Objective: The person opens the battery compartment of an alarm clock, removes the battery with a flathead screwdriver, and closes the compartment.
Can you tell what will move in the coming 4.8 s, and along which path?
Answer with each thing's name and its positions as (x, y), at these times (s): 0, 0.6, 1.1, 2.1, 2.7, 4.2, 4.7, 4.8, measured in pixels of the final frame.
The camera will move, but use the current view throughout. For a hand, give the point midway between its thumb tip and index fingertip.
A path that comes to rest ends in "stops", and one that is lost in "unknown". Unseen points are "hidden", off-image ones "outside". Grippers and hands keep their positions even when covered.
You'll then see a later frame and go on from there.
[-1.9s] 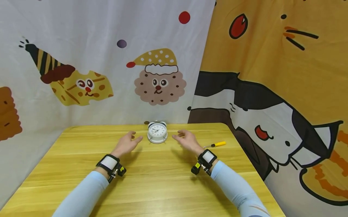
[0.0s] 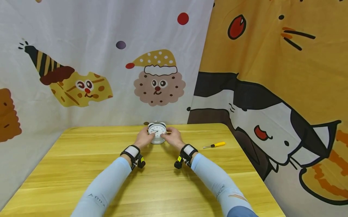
white twin-bell alarm clock: (157, 132) (157, 132) (157, 133) (157, 138) (156, 143) stops
left hand: (153, 130) (153, 130) (154, 132) (154, 136) (152, 142) (154, 147) stops
right hand: (164, 132) (163, 132) (162, 133) (163, 137) (161, 143) (163, 147) stops

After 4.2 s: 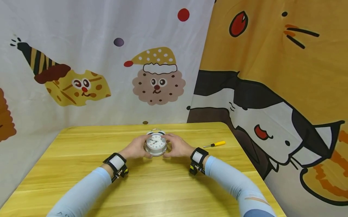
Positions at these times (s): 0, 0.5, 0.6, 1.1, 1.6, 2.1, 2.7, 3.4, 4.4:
left hand: (154, 146) (153, 147) (152, 147) (153, 146) (153, 146) (152, 143) (153, 140) (153, 142) (153, 135)
right hand: (163, 147) (164, 147) (164, 146) (163, 146) (163, 146) (162, 145) (162, 142) (162, 137) (162, 137)

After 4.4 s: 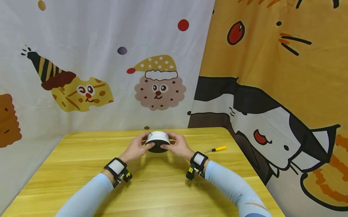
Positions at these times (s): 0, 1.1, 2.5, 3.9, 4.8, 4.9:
white twin-bell alarm clock: (158, 142) (156, 143) (155, 148) (156, 150) stops
left hand: (155, 139) (153, 136) (153, 142) (152, 147) (153, 144) (153, 143)

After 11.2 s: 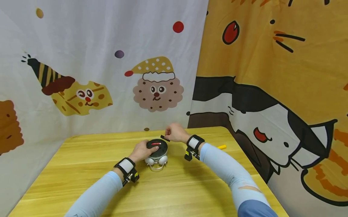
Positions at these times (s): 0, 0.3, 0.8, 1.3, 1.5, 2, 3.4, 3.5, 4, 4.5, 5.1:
small black battery cover: (165, 138) (168, 138) (172, 138) (174, 139) (175, 139) (177, 141) (181, 148) stops
right hand: (167, 138) (170, 138) (173, 138) (176, 139) (177, 139) (180, 141) (185, 149) stops

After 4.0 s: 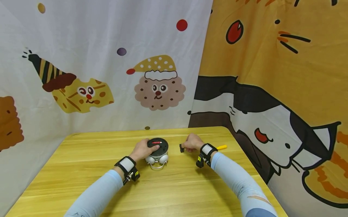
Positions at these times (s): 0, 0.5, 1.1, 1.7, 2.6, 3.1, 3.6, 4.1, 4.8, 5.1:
yellow-handled flathead screwdriver: (221, 147) (221, 147) (221, 147) (221, 147) (221, 147) (221, 147) (213, 148) (214, 148) (215, 148) (214, 145)
right hand: (186, 149) (186, 149) (187, 147) (195, 143) (209, 142) (219, 146) (224, 147) (225, 147) (224, 144) (223, 142)

